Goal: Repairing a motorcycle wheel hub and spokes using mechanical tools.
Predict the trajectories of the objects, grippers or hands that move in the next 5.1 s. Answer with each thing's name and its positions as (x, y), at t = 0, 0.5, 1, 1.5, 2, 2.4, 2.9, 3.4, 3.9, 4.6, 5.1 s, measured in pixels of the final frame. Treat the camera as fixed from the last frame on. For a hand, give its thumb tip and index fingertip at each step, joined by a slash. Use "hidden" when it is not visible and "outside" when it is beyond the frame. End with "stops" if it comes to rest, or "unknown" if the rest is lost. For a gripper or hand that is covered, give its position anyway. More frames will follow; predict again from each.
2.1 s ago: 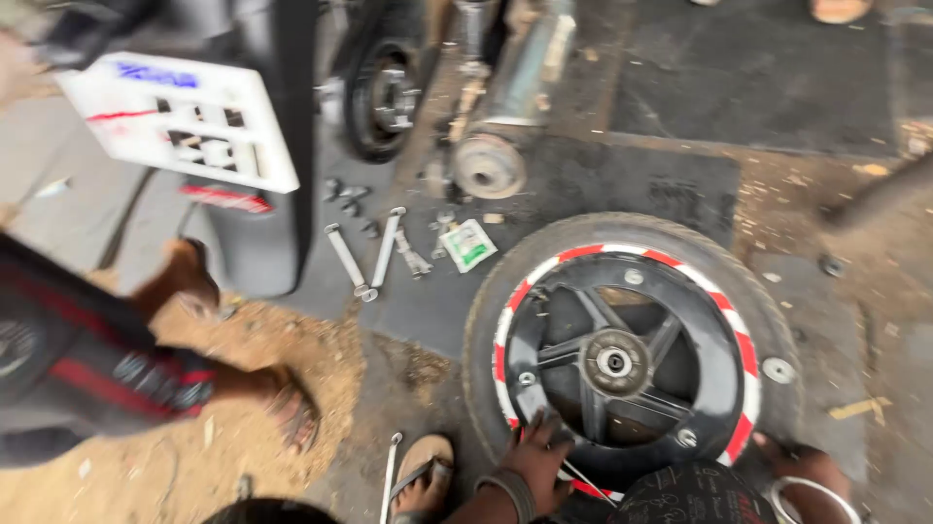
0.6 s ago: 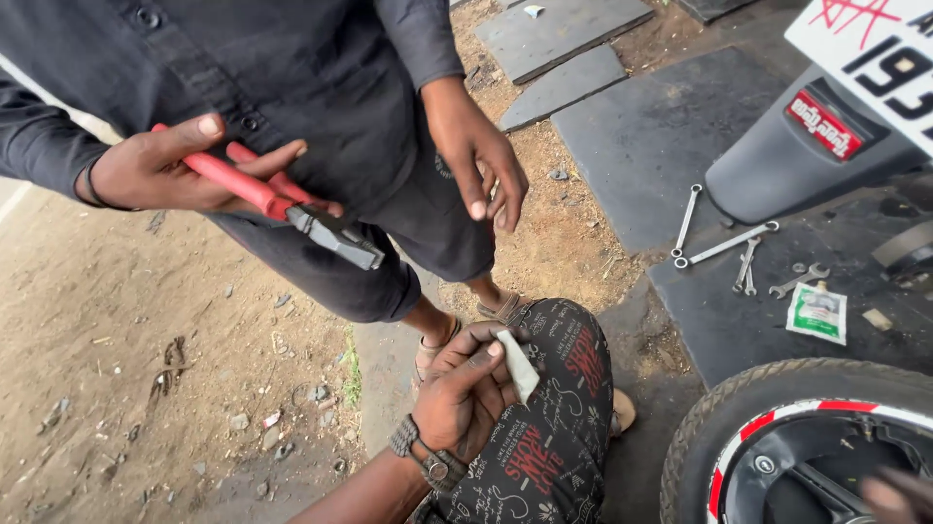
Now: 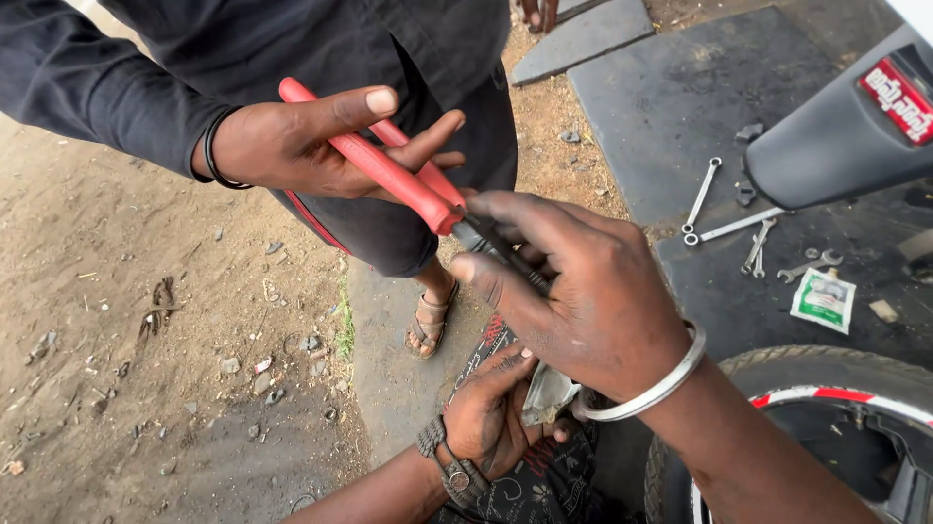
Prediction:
red-handled pliers: (437, 208) (802, 360) (881, 436) outside outside (916, 474) (841, 446) (838, 424) (824, 422) (816, 434) (800, 431)
small scrap of sheet metal: (550, 393) (581, 405) (875, 419) (917, 404) (892, 408) (859, 402) (859, 339) (848, 343) (831, 337) (832, 353) (848, 351)
left hand: (527, 353)/(562, 341) (580, 354)/(617, 363) (878, 402)/(892, 367) (929, 414)/outside (911, 424)/(895, 375) (888, 418)/(851, 407) (888, 335)/(857, 336) (873, 333)/(838, 339) (852, 337)/(812, 334) (850, 349)/(830, 347) (876, 350)/(835, 344)
right hand: (458, 282)/(477, 198) (871, 400)/(838, 392) unknown

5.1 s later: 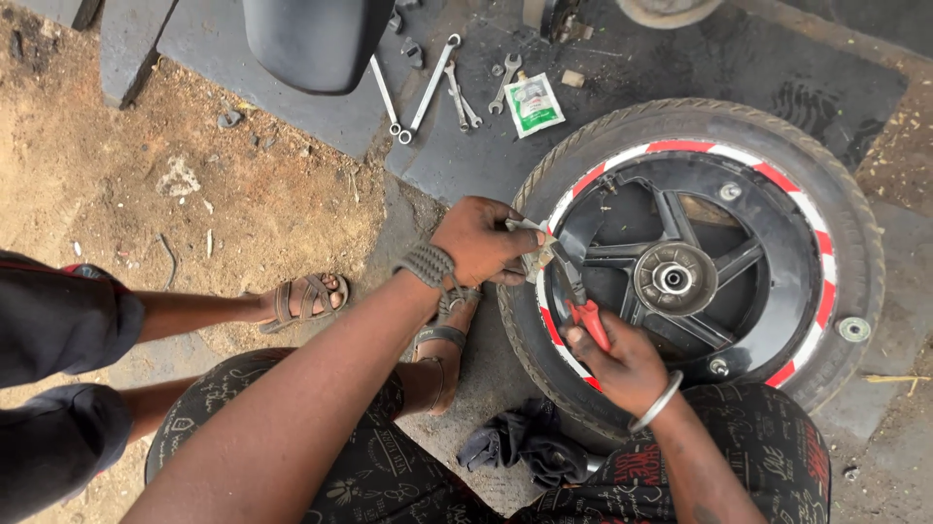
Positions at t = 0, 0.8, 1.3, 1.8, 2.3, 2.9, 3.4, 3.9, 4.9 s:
red-handled pliers: (583, 310) (638, 320) (690, 281) (626, 259) (614, 261) (614, 261) (613, 256) (611, 262) (593, 258)
small scrap of sheet metal: (534, 247) (537, 224) (585, 212) (612, 178) (606, 174) (608, 182) (599, 182) (592, 202) (574, 203)
left hand: (542, 238)/(529, 244) (543, 215)/(543, 212) (591, 207)/(595, 201) (621, 181)/(610, 181) (618, 181)/(603, 184) (614, 190)/(583, 196) (608, 186)/(581, 195) (601, 208)/(573, 217) (582, 216)/(564, 214)
right hand: (572, 335)/(566, 326) (623, 304)/(621, 301) (681, 300)/(653, 295) (605, 284)/(588, 261) (592, 286)/(579, 269) (598, 286)/(580, 269) (592, 279)/(582, 270) (564, 288)/(573, 277) (560, 276)/(573, 280)

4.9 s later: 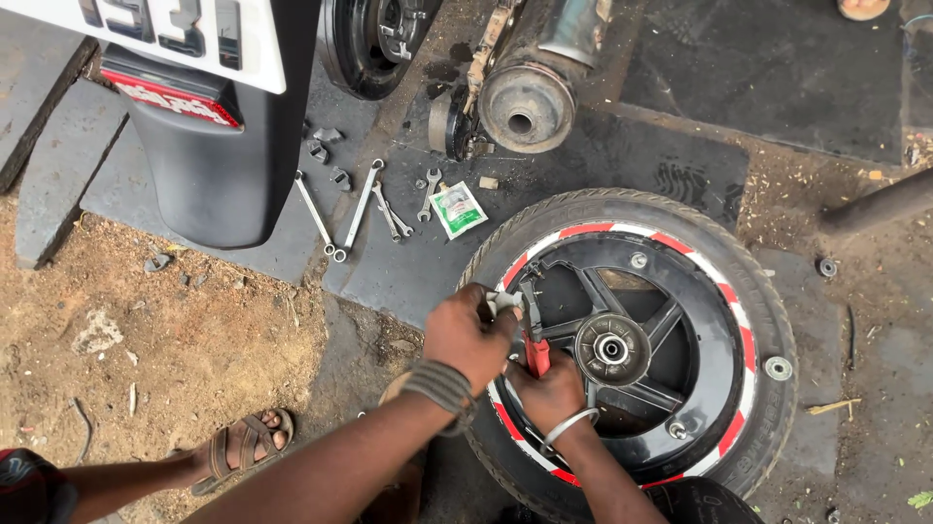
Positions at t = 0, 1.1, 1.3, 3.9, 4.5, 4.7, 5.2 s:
red-handled pliers: (535, 344) (523, 341) (524, 343) (627, 513) (660, 441) (657, 426) (655, 424)
small scrap of sheet metal: (504, 303) (497, 290) (494, 289) (677, 502) (672, 368) (659, 360) (633, 330)
left hand: (514, 314)/(498, 314) (503, 296)/(479, 308) (502, 295)/(476, 306) outside (710, 421)/(672, 316) (679, 381)/(672, 332) (652, 346)/(654, 316)
right hand: (509, 366)/(522, 368) (493, 374)/(501, 376) (502, 374)/(495, 358) (596, 515)/outside (632, 443)/(618, 461) (641, 443)/(620, 445) (636, 448)/(634, 425)

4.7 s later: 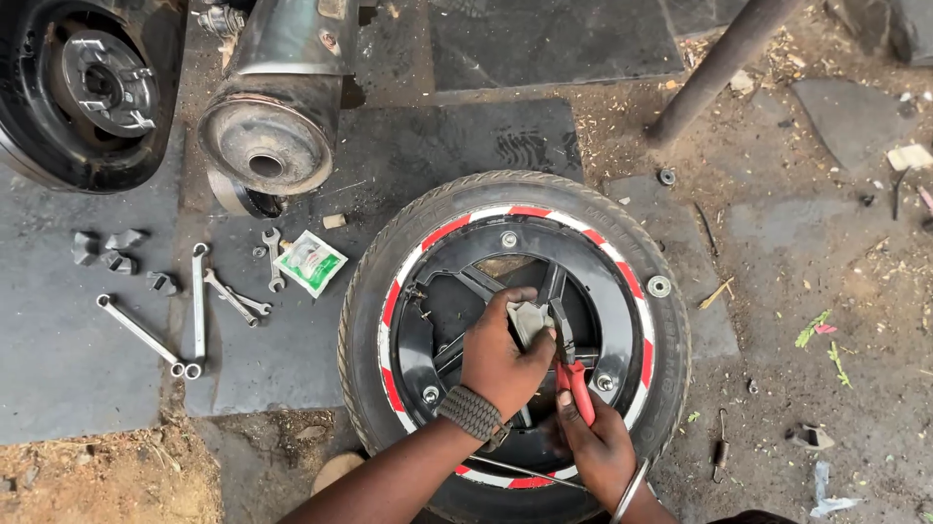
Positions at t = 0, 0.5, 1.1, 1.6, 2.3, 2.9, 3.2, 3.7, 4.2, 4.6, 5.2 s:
red-handled pliers: (570, 373) (562, 375) (564, 376) (560, 386) (554, 393) outside outside (645, 331) (584, 361) (574, 354) (574, 352)
small scrap of sheet metal: (531, 322) (501, 305) (501, 305) (501, 311) (494, 317) (481, 293) (484, 299) (560, 304) (530, 292) stops
left hand: (554, 332)/(530, 291) (522, 311)/(512, 284) (520, 314)/(514, 295) (521, 321)/(522, 305) (508, 323)/(506, 314) (497, 309)/(491, 290) (502, 311)/(482, 271) (575, 323)/(563, 272) (541, 305)/(516, 267) (540, 302)/(513, 270) (545, 310)/(526, 280)
right hand: (563, 396)/(550, 406) (554, 407)/(548, 385) (559, 407)/(563, 388) (565, 416)/(540, 413) (562, 416)/(541, 412) outside/(922, 345) outside (641, 341)/(630, 322) (580, 386)/(570, 370) (567, 388)/(576, 347) (565, 382)/(579, 339)

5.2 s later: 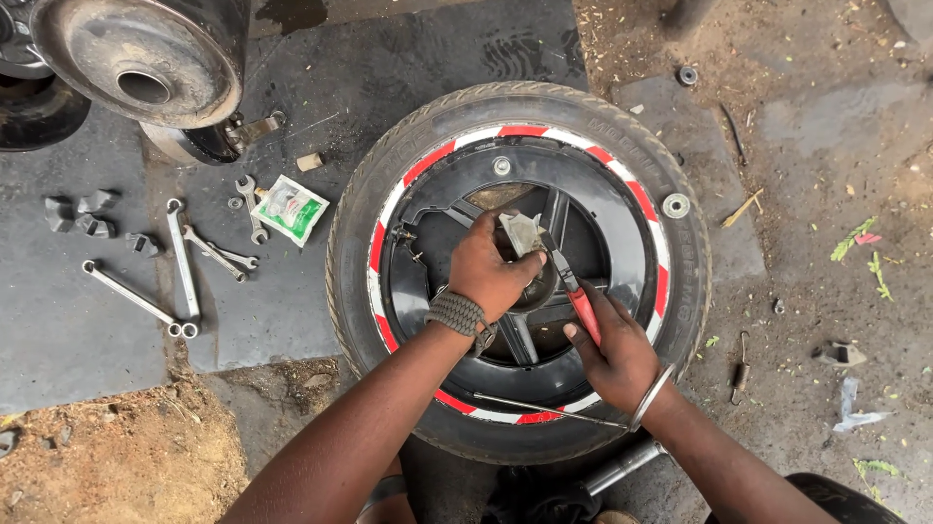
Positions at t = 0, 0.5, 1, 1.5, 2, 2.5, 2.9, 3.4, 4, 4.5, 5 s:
left hand: (542, 255)/(520, 222) (528, 246)/(507, 217) (528, 241)/(519, 234) (535, 253)/(521, 242) (535, 256)/(518, 239) (536, 256)/(525, 243) (535, 255)/(532, 244) (538, 250)/(528, 243) (539, 257)/(531, 249) stops
right hand: (567, 329)/(582, 281) (560, 326)/(573, 292) (557, 323)/(562, 300) (554, 317)/(546, 299) (552, 320)/(545, 299) (546, 321)/(545, 304) (541, 320)/(550, 329) (553, 309)/(537, 317) (554, 308)/(539, 311) (551, 312)/(539, 313) (546, 316)/(538, 313)

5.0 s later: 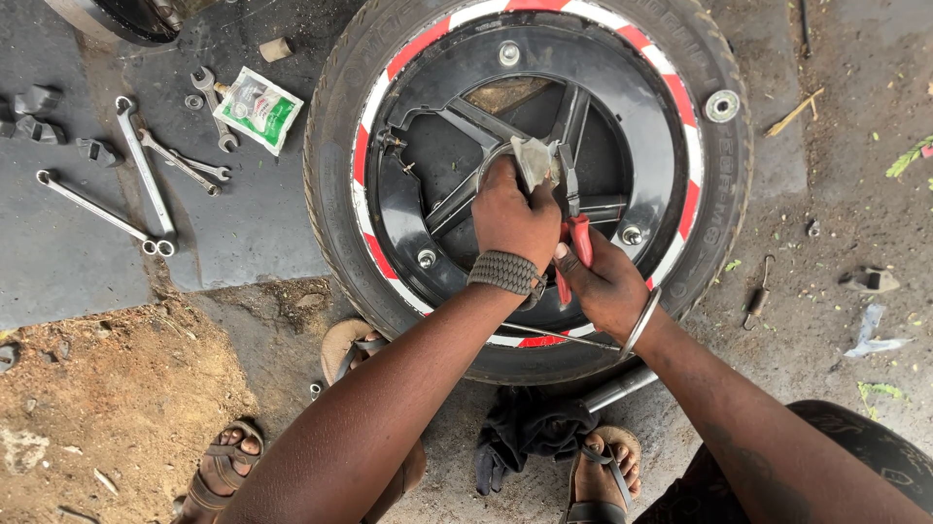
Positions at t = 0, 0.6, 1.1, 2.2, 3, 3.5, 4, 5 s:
red-handled pliers: (576, 226) (575, 226) (647, 193) (848, 168) (798, 179) (799, 173) (806, 171) (819, 170)
small scrap of sheet metal: (535, 162) (534, 169) (655, 111) (873, 103) (817, 142) (821, 138) (824, 133) (853, 136)
steel hammer: (620, 389) (620, 389) (620, 389) (679, 394) outside (915, 236) (889, 177) (861, 312)
dark rag: (531, 431) (531, 431) (531, 431) (531, 431) (719, 444) (753, 400) (797, 365) (863, 385)
left hand: (541, 182)/(532, 166) (544, 184)/(535, 169) (604, 253)/(589, 229) (839, 225)/(794, 230) (772, 222)/(743, 210) (776, 212)/(748, 194) (781, 212)/(753, 194) (784, 210)/(763, 216)
right hand: (553, 248)/(544, 241) (554, 255)/(550, 235) (631, 194)/(608, 205) (642, 406)/(651, 429) (863, 371)/(856, 349) (853, 249)/(862, 241) (854, 201)/(851, 197) (808, 308)/(814, 301)

